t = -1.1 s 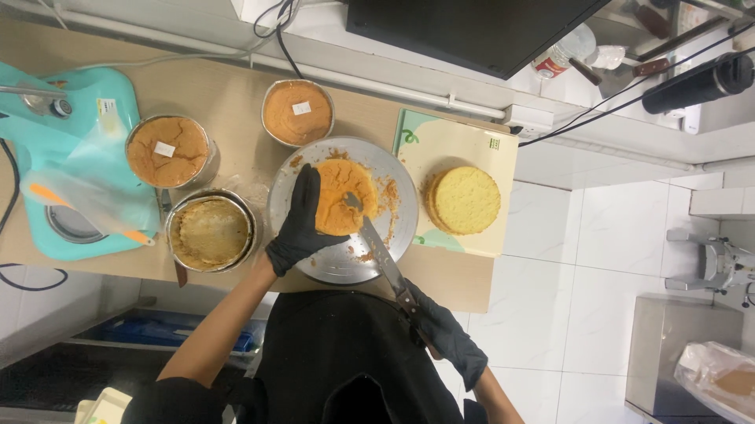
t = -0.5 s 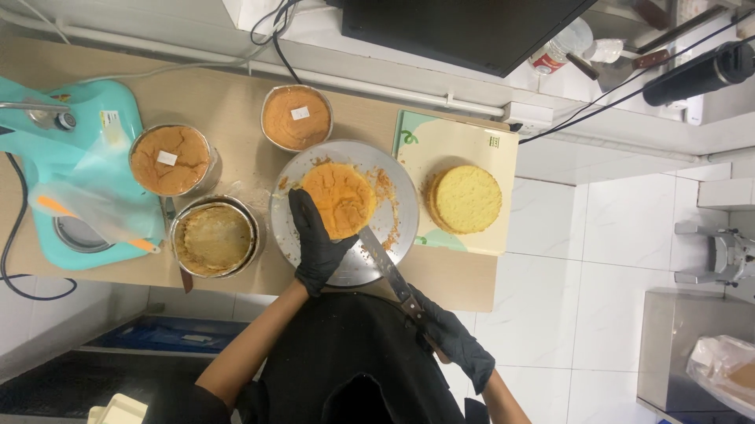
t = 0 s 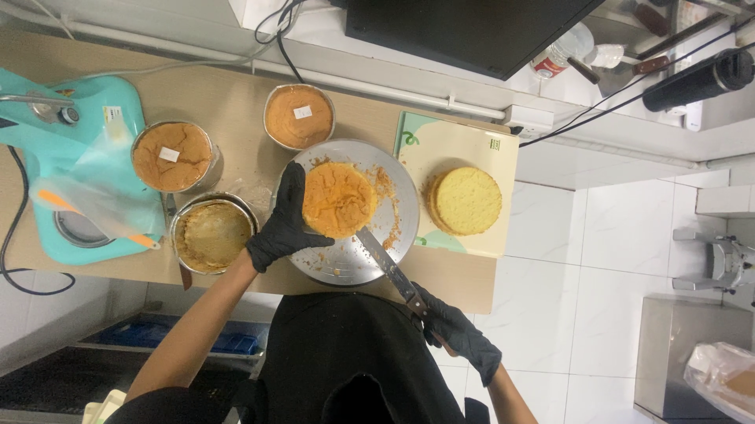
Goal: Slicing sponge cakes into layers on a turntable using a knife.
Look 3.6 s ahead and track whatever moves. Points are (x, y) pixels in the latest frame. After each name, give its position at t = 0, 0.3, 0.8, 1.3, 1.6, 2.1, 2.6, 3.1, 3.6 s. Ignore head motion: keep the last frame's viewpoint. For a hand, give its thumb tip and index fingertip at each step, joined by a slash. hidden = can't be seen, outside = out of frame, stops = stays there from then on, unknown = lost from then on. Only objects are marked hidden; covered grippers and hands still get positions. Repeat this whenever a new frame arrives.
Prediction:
left hand: (330, 240)/(296, 171) (348, 241)/(312, 178) (357, 240)/(306, 193) (357, 239)/(317, 184) (366, 237)/(316, 193) (356, 241)/(317, 186) (360, 237)/(308, 198) (356, 230)/(310, 192) (352, 240)/(306, 199)
right hand: (431, 327)/(419, 294) (419, 309)/(407, 278) (414, 308)/(408, 274) (428, 324)/(412, 281) (427, 325)/(413, 288) (425, 320)/(410, 287) (426, 320)/(407, 289) (424, 316)/(414, 280) (426, 321)/(416, 285)

